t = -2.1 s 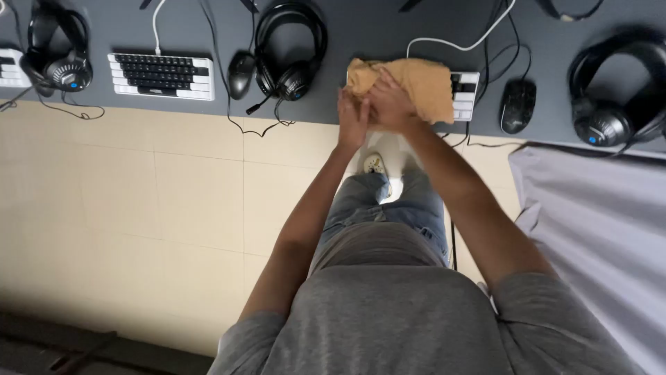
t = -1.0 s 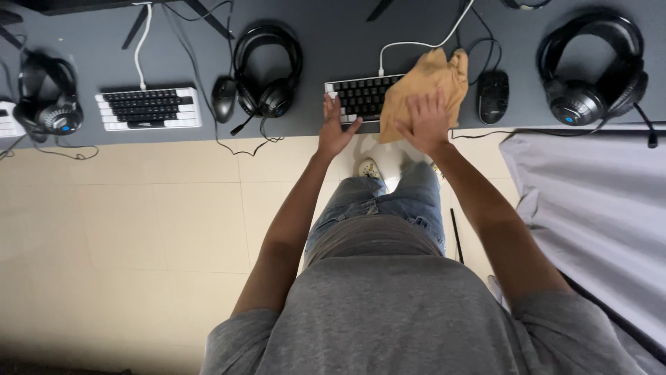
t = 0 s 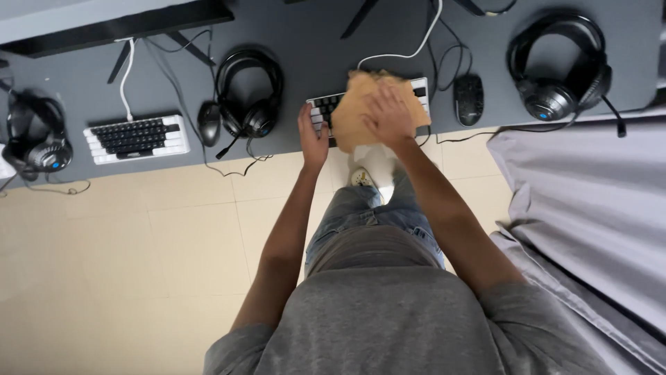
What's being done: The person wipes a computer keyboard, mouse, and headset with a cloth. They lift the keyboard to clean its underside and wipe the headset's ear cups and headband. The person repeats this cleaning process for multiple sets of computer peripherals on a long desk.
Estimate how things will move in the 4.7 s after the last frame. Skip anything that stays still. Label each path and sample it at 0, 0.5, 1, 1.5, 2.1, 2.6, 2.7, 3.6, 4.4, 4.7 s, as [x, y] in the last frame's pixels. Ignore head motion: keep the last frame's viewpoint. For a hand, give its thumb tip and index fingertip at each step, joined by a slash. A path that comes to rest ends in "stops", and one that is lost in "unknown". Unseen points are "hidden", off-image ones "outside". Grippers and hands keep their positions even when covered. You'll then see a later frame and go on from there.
orange cleaning cloth: [377, 110] [409, 103] [413, 98] [412, 51] [376, 58] [386, 77] [381, 82] [313, 163] [274, 192] [274, 159]
white keyboard cable: [411, 56] [415, 54] [411, 30] [421, 18] outside [382, 14] [371, 22] [482, 58] stops
left hand: [323, 123]/[310, 103] [373, 70]/[360, 62] [405, 46]/[405, 42] [402, 67]/[403, 69] [361, 35]/[359, 31] [381, 22]/[379, 20] [370, 33]/[368, 30] [298, 164]/[298, 153] [271, 192]/[259, 172] [227, 155]/[227, 143]
right hand: [360, 120]/[363, 99] [409, 115]/[411, 107] [433, 90]/[420, 79] [422, 12]/[418, 9] [368, 61]/[363, 58] [371, 65]/[374, 59] [373, 73]/[375, 67] [320, 159]/[306, 146] [277, 167]/[270, 179] [252, 139]/[247, 150]

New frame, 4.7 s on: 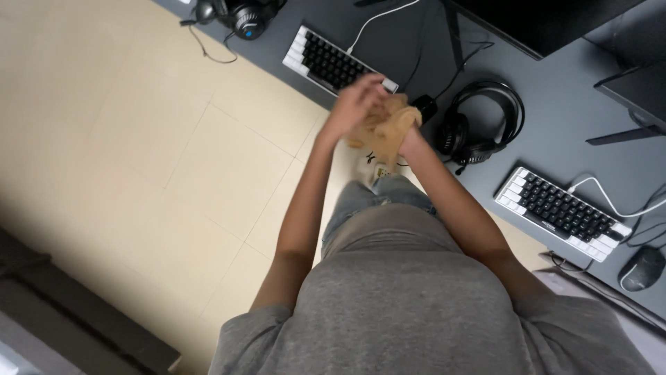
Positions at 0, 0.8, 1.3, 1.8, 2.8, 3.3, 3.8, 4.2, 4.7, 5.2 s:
orange cleaning cloth: [387, 127] [392, 86] [417, 54] [428, 48] [416, 54] [431, 45] [406, 54] [398, 30] [386, 37] [403, 47]
white keyboard cable: [379, 15] [379, 15] outside outside outside outside stops
left hand: [378, 90]/[384, 81] [399, 37]/[395, 12] [415, 32]/[419, 26] [412, 36]/[412, 33] [402, 35]/[406, 19] [371, 49]/[368, 11] [361, 26]/[367, 22] [342, 26]/[354, 33] [347, 27]/[353, 26] [377, 58]/[375, 16]
right hand: [388, 96]/[374, 101] [376, 84]/[387, 65] [438, 28]/[438, 22] outside [391, 49]/[394, 45] [400, 50]/[406, 40] [371, 71]/[385, 46] [361, 28]/[378, 0] [346, 40]/[355, 12] [377, 62]/[394, 36]

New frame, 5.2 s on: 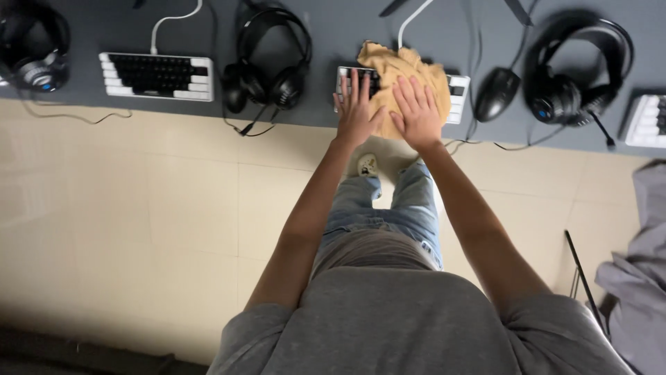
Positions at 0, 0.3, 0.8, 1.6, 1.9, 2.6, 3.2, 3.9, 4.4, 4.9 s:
orange cleaning cloth: [408, 89] [429, 93] [424, 78] [435, 92] [465, 123] [452, 141] [382, 101] [392, 106] [392, 114] [397, 123]
black and white keyboard: [402, 95] [402, 95] [402, 95] [402, 95] [398, 109] [433, 148] [369, 121] [367, 120] [369, 122] [361, 95]
left hand: [387, 108]/[365, 75] [401, 126]/[395, 91] [378, 124]/[389, 81] [424, 125]/[434, 114] [418, 116]/[428, 80] [418, 152]/[431, 88] [383, 150]/[358, 80] [379, 153]/[342, 87] [376, 155]/[346, 73] [350, 75]/[336, 49]
right hand: [390, 115]/[394, 85] [407, 122]/[416, 93] [407, 66]/[419, 49] [416, 121]/[422, 108] [486, 131]/[467, 115] [431, 154]/[431, 139] [379, 102]/[369, 89] [378, 108]/[375, 99] [381, 112]/[378, 103] [386, 143]/[386, 130]

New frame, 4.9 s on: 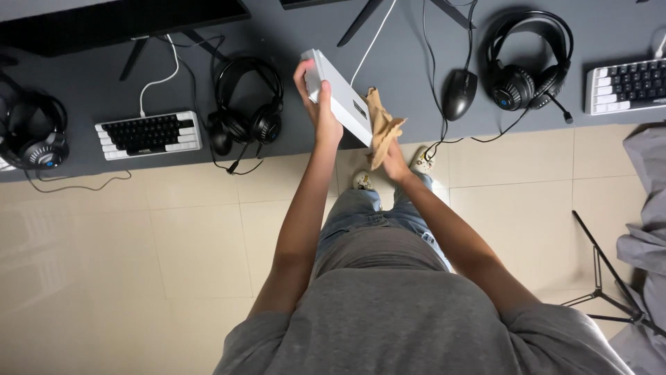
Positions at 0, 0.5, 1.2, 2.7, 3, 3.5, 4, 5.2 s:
orange cleaning cloth: [383, 125] [382, 98] [394, 115] [484, 113] [487, 112] [436, 69] [372, 71] [403, 147]
black and white keyboard: [339, 98] [357, 93] [378, 111] [369, 96] [346, 104] stops
left hand: [326, 83]/[310, 64] [380, 106]/[350, 75] [399, 130]/[372, 79] [419, 109]/[429, 65] [438, 74]/[412, 48] [391, 68]/[392, 63] [374, 93]/[371, 92] [383, 130]/[391, 122]
right hand: [376, 145]/[374, 133] [366, 119]/[363, 107] [381, 127]/[368, 125] [519, 98]/[485, 89] [513, 92]/[481, 87] [457, 50]/[432, 48] [363, 29]/[356, 31] [399, 136]/[391, 133]

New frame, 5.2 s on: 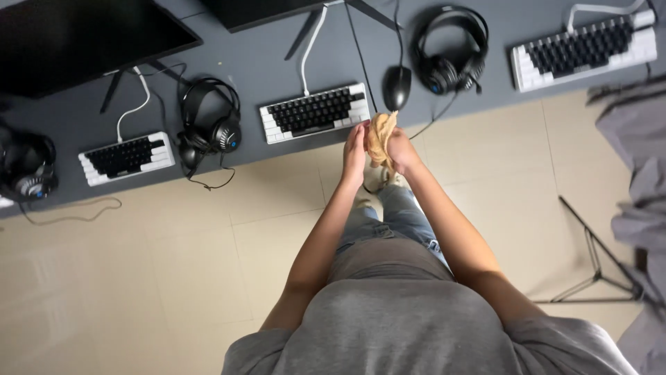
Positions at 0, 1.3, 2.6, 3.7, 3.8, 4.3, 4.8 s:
orange cleaning cloth: [382, 141] [487, 182] [497, 163] [481, 161] [481, 153] [487, 126] [486, 119]
left hand: [360, 127]/[367, 120] [475, 156]/[482, 153] [480, 154]/[478, 146] [482, 164]/[479, 150] [482, 164]/[475, 162] [472, 187]/[467, 185] [469, 152]/[470, 147]
right hand: [376, 131]/[368, 129] [487, 176]/[475, 176] [507, 153]/[497, 144] [484, 151]/[477, 147] [484, 148]/[478, 144] [493, 105]/[489, 109] [495, 110]/[492, 98]

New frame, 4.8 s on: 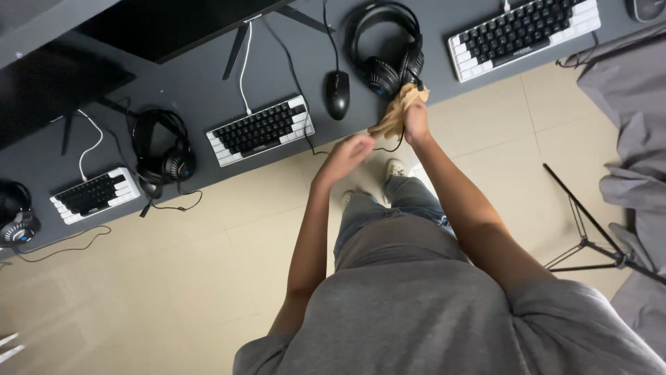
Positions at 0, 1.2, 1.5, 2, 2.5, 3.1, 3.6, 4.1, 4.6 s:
orange cleaning cloth: [401, 110] [425, 106] [426, 109] [413, 120] [434, 99] [431, 126] [430, 97] [430, 120] [429, 112]
black headset with cord: [385, 50] [392, 77] [385, 89] [377, 71] [391, 60] [409, 107] [421, 127] [407, 82] [366, 78]
left hand: [371, 148]/[373, 143] [379, 76]/[393, 56] [375, 73]/[377, 55] [368, 62]/[387, 46] [390, 84]/[405, 64] [437, 136]/[428, 124] [428, 156]/[415, 136] [375, 108]/[377, 93] [345, 108]/[337, 92]
right hand: [407, 100]/[401, 89] [390, 132]/[400, 99] [430, 128]/[432, 115] [416, 147]/[415, 131] [404, 106]/[414, 76] [422, 71]/[416, 47] [447, 56]/[412, 75] [461, 74]/[431, 79] [448, 95]/[420, 101]

